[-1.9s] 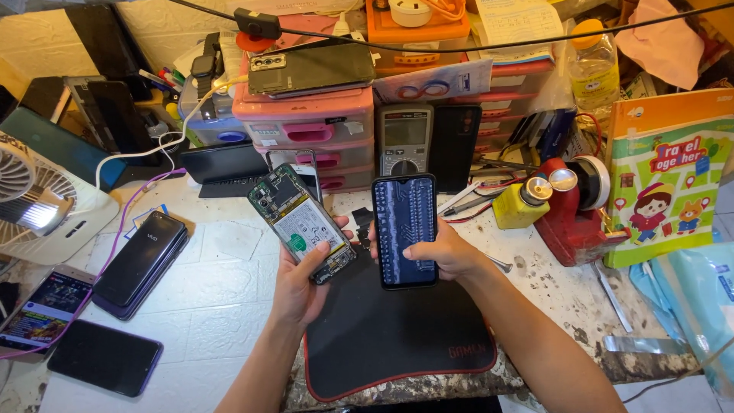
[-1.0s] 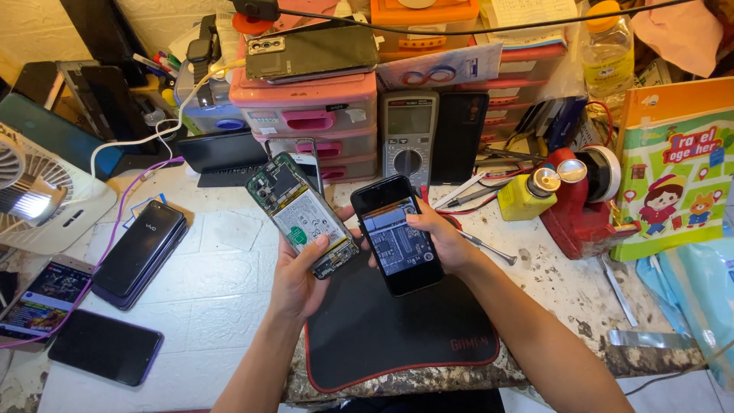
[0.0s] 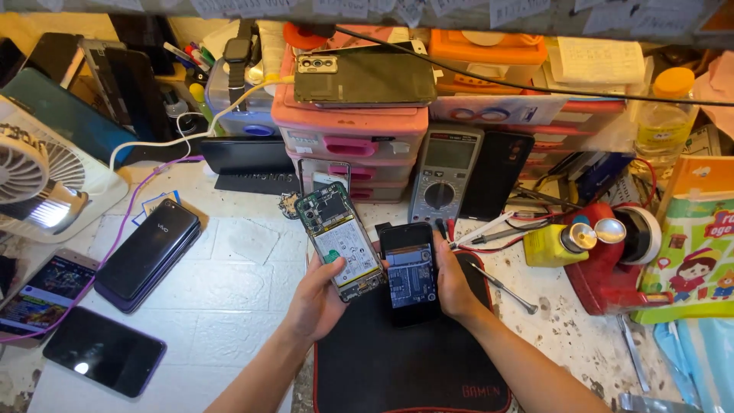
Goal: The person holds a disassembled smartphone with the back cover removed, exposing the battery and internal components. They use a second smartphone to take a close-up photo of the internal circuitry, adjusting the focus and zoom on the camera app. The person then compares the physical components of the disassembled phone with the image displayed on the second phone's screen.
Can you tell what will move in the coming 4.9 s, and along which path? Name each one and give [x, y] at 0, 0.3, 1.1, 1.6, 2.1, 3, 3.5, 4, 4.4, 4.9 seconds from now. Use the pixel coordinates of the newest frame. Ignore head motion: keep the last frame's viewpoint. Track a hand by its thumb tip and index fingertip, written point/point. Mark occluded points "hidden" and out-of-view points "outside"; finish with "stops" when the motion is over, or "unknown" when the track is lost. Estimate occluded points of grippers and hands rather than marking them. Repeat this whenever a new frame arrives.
disassembled smartphone with exposed battery: [341, 241] [340, 244] [305, 268] [289, 320] [274, 350] [355, 261] [368, 268] [350, 255] stops
black smartphone with lit screen: [411, 273] [409, 276] [411, 279] [413, 282] [413, 286] [413, 278] [412, 283] [395, 272] stops
left hand: [343, 260]/[347, 225] [329, 256]/[355, 232] [346, 325]/[300, 235] [348, 385]/[300, 288] outside/[286, 329] [359, 262]/[369, 256] [371, 265]/[382, 262] [355, 249]/[365, 250] stops
right hand: [443, 244]/[412, 228] [442, 248]/[406, 239] [450, 243]/[418, 235] [440, 243]/[406, 236] [439, 249]/[403, 250] [447, 252]/[420, 241] [441, 256]/[411, 245] [406, 285]/[397, 267] [410, 293]/[394, 248] [401, 289]/[393, 261]

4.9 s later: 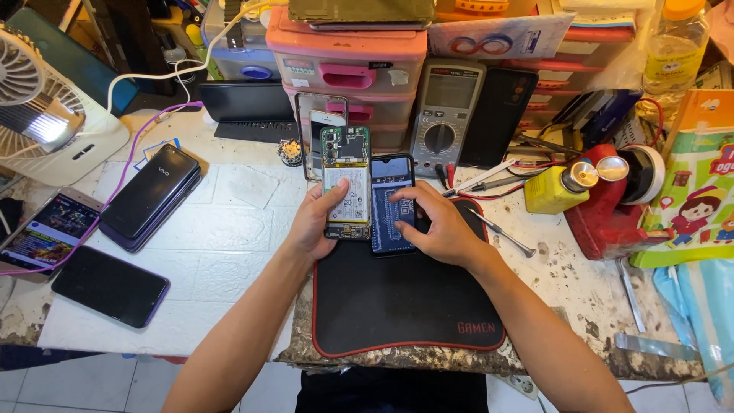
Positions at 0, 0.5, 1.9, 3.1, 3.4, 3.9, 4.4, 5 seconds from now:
left hand: [350, 176]/[362, 177] [349, 176]/[361, 177] [346, 176]/[357, 177] [337, 177]/[347, 172] stops
right hand: [399, 224]/[391, 196] [407, 229]/[393, 196] [396, 222]/[401, 166] [401, 226]/[398, 170] [403, 220]/[401, 168] [397, 218]/[394, 190] [405, 225]/[391, 192] [408, 224]/[397, 189]

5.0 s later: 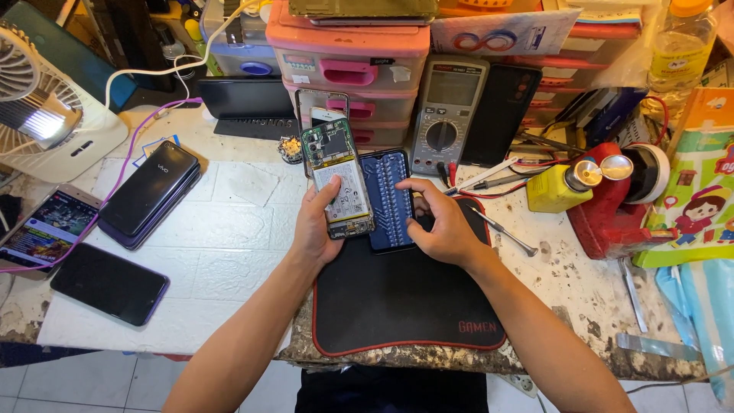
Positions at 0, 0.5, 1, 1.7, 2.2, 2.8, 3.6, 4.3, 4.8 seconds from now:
disassembled smartphone with exposed battery: [338, 179] [339, 179] [338, 180] [335, 179] [336, 179] [333, 178] [331, 177] [326, 175] [314, 168]
left hand: [339, 174]/[347, 172] [339, 174]/[347, 171] [340, 175]/[348, 172] [339, 172]/[348, 171] [339, 174]/[348, 172] [339, 173]/[346, 172] [335, 171]/[342, 168] [331, 171]/[338, 169] [313, 163]/[326, 152]
right hand: [410, 223]/[399, 188] [413, 224]/[400, 191] [408, 214]/[393, 205] [398, 224]/[389, 191] [398, 218]/[387, 193] [392, 223]/[387, 182] [401, 218]/[399, 168] [401, 233]/[389, 176] [413, 251]/[393, 181]

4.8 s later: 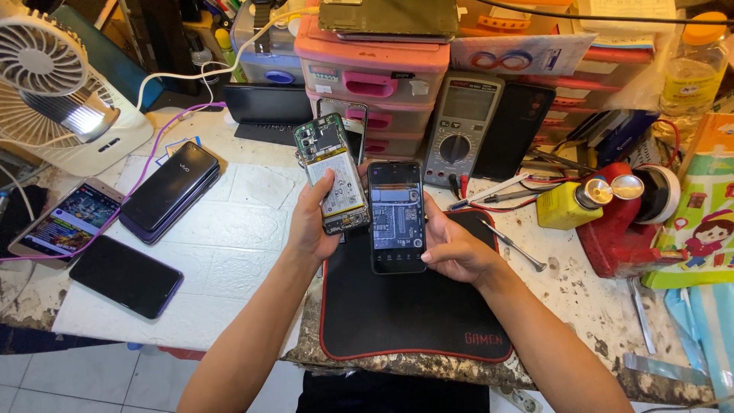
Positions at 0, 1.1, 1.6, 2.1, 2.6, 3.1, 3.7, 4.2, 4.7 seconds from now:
disassembled smartphone with exposed battery: [333, 173] [330, 173] [332, 174] [333, 174] [336, 178] [250, 158] [150, 158] [133, 162] [157, 161]
black smartphone with lit screen: [397, 217] [393, 212] [395, 213] [396, 214] [403, 221] [364, 237] [182, 249] [195, 247] [188, 248]
left hand: [332, 168]/[344, 158] [329, 171]/[341, 155] [331, 173]/[343, 158] [333, 174]/[346, 159] [337, 174]/[352, 161] [248, 154]/[262, 143] [125, 148]/[167, 146] [90, 149]/[150, 150] [120, 159]/[169, 163]
right hand: [424, 258]/[407, 189] [406, 247]/[395, 197] [407, 251]/[394, 196] [404, 236]/[393, 206] [410, 242]/[389, 210] [387, 255]/[347, 235] [192, 289]/[164, 272] [206, 283]/[170, 266] [200, 284]/[169, 268]

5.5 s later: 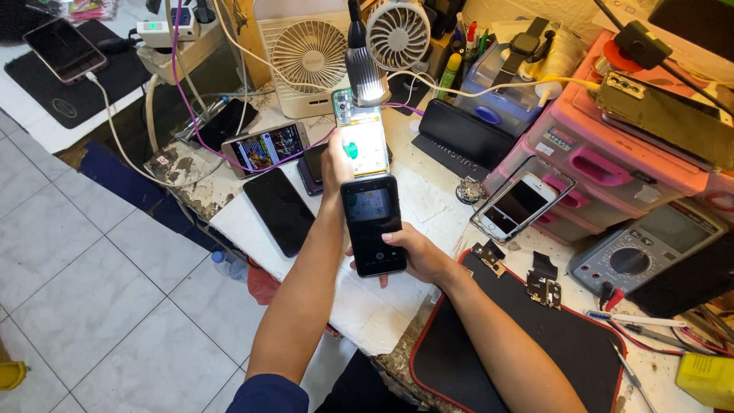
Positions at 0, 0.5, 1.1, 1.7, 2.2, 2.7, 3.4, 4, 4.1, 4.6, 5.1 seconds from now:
left hand: [345, 128]/[366, 145] [344, 126]/[364, 142] [341, 126]/[363, 141] [339, 124]/[361, 139] [341, 128]/[361, 142] [340, 126]/[360, 140] [338, 125]/[358, 137] [336, 127]/[355, 137] stops
right hand: [380, 232]/[353, 230] [377, 244]/[354, 234] [387, 243]/[360, 231] [381, 238]/[361, 228] [387, 229]/[379, 209] [386, 233]/[378, 204] [387, 238]/[381, 194] [390, 232]/[397, 183] [391, 228]/[396, 183] [384, 242]/[385, 190] [384, 249]/[383, 195]

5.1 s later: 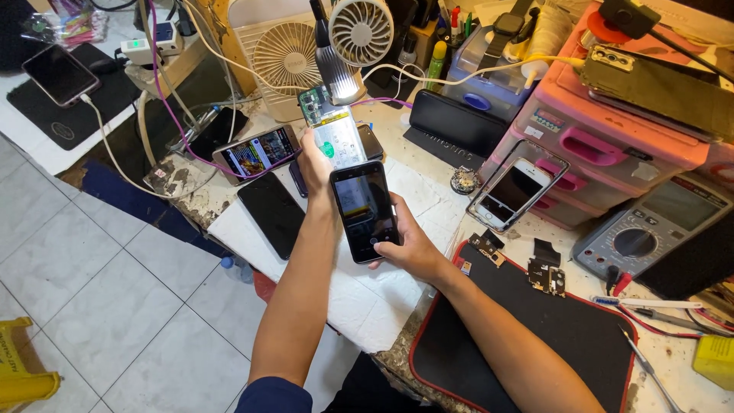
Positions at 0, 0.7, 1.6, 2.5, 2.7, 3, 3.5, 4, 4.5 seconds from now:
right hand: [375, 248]/[372, 193] [373, 248]/[370, 194] [369, 236]/[370, 200] [365, 236]/[370, 206] [365, 237]/[370, 206] [365, 238]/[369, 205] [366, 240]/[369, 205] stops

